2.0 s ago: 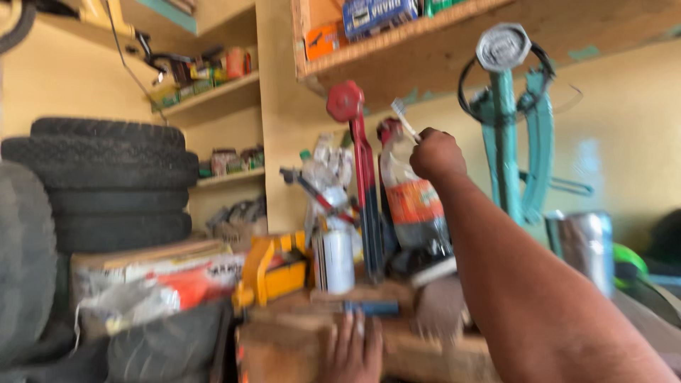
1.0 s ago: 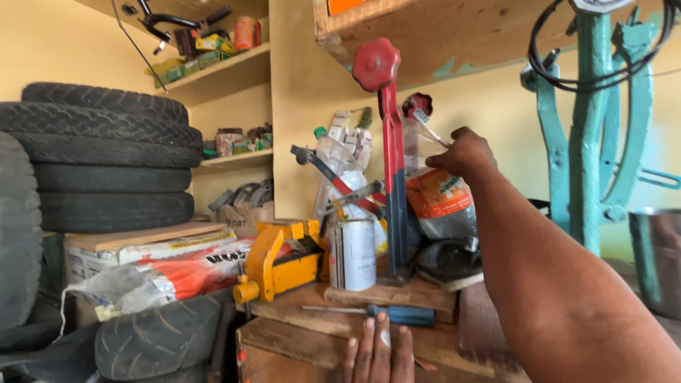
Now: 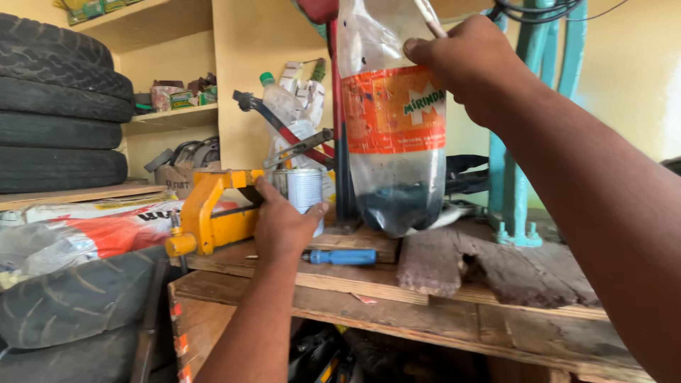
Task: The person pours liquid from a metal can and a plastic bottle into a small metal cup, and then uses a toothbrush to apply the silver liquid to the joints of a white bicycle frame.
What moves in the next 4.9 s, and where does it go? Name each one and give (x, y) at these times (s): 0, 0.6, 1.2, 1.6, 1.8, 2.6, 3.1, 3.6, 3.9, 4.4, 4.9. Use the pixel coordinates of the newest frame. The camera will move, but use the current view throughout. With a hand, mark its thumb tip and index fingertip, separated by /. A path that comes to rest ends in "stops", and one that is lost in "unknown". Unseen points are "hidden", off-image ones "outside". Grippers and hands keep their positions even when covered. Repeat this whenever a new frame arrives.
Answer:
white toothbrush: (428, 17) (443, 4) (309, 124) hidden hidden hidden hidden hidden hidden hidden hidden
plastic bottle with orange label: (394, 109) (383, 106) outside hidden hidden hidden hidden hidden hidden hidden hidden
metal paint can with white label: (298, 198) (249, 204) outside hidden hidden hidden hidden hidden hidden hidden hidden
round metal can lid: (297, 171) (239, 169) outside hidden hidden hidden hidden hidden hidden hidden hidden
left hand: (323, 205)/(255, 180) (279, 212)/(208, 186) outside unknown
right hand: (408, 46)/(432, 72) (410, 28)/(418, 52) (263, 255)/(306, 248) unknown

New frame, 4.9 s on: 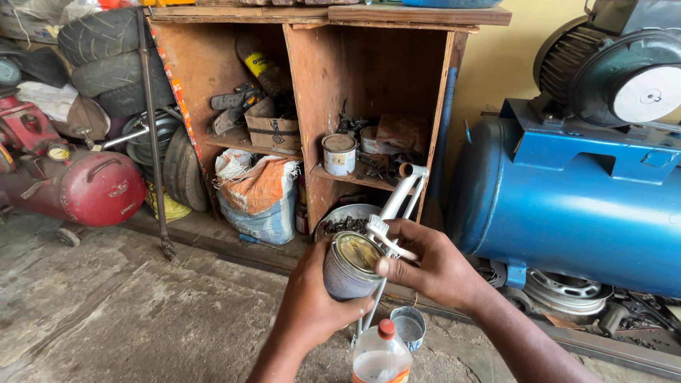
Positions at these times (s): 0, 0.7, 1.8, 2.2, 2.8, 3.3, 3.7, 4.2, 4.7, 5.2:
white toothbrush: (392, 243) (369, 263) (388, 230) (469, 226) (456, 344) (428, 329) (451, 285) (415, 264) (421, 281) (418, 281)
metal paint can with white label: (353, 270) (350, 293) (350, 277) (350, 281) (332, 286) (320, 293) (309, 289) (333, 269) (351, 275) (355, 279)
round metal can lid: (360, 253) (377, 283) (390, 258) (439, 242) outside stops
small metal cup: (408, 327) (408, 327) (408, 327) (408, 327) (408, 327) (407, 321) (420, 286) (385, 309) (389, 318) (391, 318)
left hand: (372, 300)/(340, 239) (361, 331)/(346, 246) (357, 317)/(336, 243) (352, 311)/(329, 249) (334, 316)/(317, 256) (324, 323)/(301, 263) (313, 321)/(290, 258) (340, 309)/(309, 240) (352, 307)/(334, 245) (356, 311)/(342, 247)
right hand: (375, 271)/(375, 235) (372, 321)/(360, 247) (382, 287)/(381, 234) (453, 236)/(450, 232) (441, 355)/(455, 359) (418, 342)/(425, 345) (438, 304)/(444, 306) (415, 298)/(419, 306) (418, 313)/(421, 315) (414, 309)/(419, 316)

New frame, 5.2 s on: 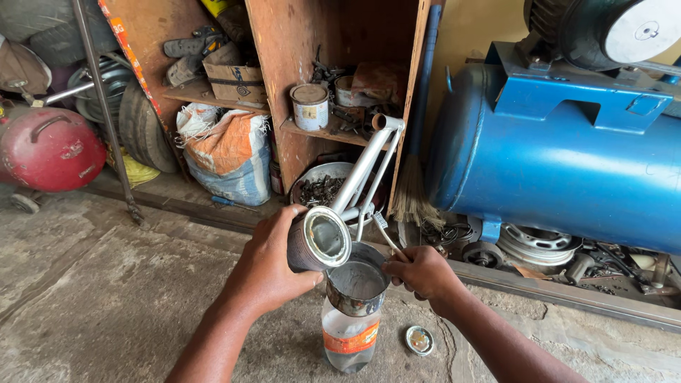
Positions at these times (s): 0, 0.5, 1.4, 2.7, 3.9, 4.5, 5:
white toothbrush: (390, 240) (382, 241) (383, 241) (383, 211) (419, 194) (412, 245) (400, 252)
metal paint can with white label: (318, 240) (321, 242) (325, 244) (351, 218) (326, 215) (331, 217) (334, 217)
left hand: (319, 273)/(303, 207) (320, 276)/(308, 210) (323, 279)/(312, 209) (328, 240)/(367, 199) (334, 208)/(326, 213) (342, 215)/(319, 214) (347, 215)/(324, 215)
right hand: (385, 268)/(391, 275) (385, 273)/(384, 276) (380, 269)/(389, 276) (381, 195)/(379, 231) (427, 219)/(419, 207) (445, 262)/(441, 250) (421, 265)/(417, 250)

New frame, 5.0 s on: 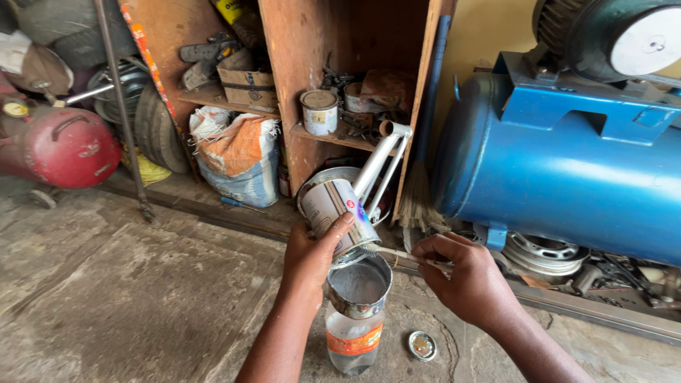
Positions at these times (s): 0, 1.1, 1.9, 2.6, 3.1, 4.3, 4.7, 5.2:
white toothbrush: (402, 254) (390, 254) (388, 254) (388, 259) (395, 259) (395, 255) (393, 254) (388, 254)
left hand: (351, 217)/(329, 217) (357, 218)/(337, 218) (357, 217)/(337, 218) (363, 220)/(332, 219) (367, 222)/(327, 217) (362, 220)/(324, 220) (360, 219)/(325, 221) (352, 217)/(317, 224)
right hand: (423, 267)/(419, 253) (406, 266)/(403, 253) (407, 268)/(403, 254) (405, 273)/(400, 260) (407, 270)/(404, 258) stops

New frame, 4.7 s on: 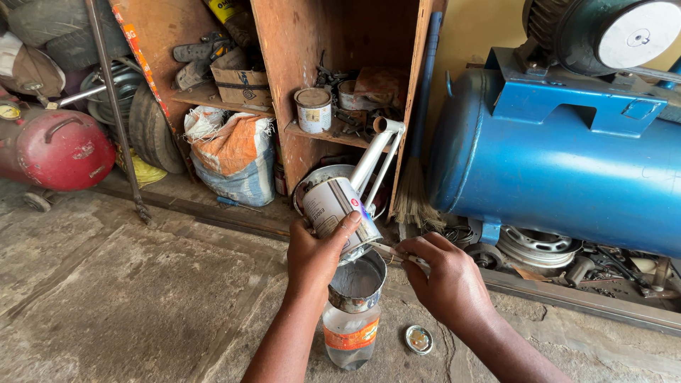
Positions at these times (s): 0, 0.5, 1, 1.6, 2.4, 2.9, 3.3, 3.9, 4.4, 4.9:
left hand: (357, 215)/(322, 218) (350, 214)/(315, 221) (354, 215)/(315, 221) (353, 215)/(316, 220) (352, 214)/(317, 222) (352, 214)/(318, 222) (350, 213)/(315, 222) (347, 210)/(315, 219) (351, 213)/(321, 224) (348, 210)/(336, 222)

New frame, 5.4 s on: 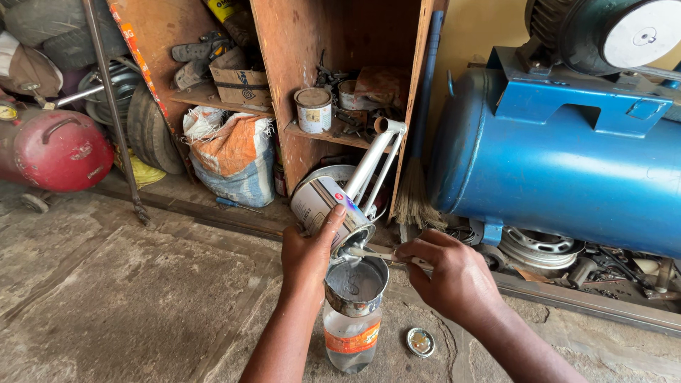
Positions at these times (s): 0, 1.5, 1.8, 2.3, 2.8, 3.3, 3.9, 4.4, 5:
white toothbrush: (381, 255) (377, 258) (388, 248) (383, 269) (367, 270) (368, 275) (358, 272) (363, 271) (385, 267)
metal paint can with white label: (331, 216) (331, 215) (324, 216) (322, 221) (322, 226) (324, 228) stops
left hand: (343, 208)/(322, 224) (341, 205)/(332, 217) (331, 204)/(324, 214) (327, 208)/(310, 209) (323, 212)/(323, 225) (325, 212)/(321, 229) (312, 212)/(324, 236) (322, 216)/(325, 235) (324, 218)/(321, 231)
right hand: (411, 268)/(400, 254) (402, 278)/(397, 262) (413, 267)/(412, 253) (406, 276)/(395, 266) (390, 274)/(382, 270) (391, 290)/(377, 262) (356, 319)/(374, 248) (362, 324)/(374, 243) (414, 267)/(410, 266)

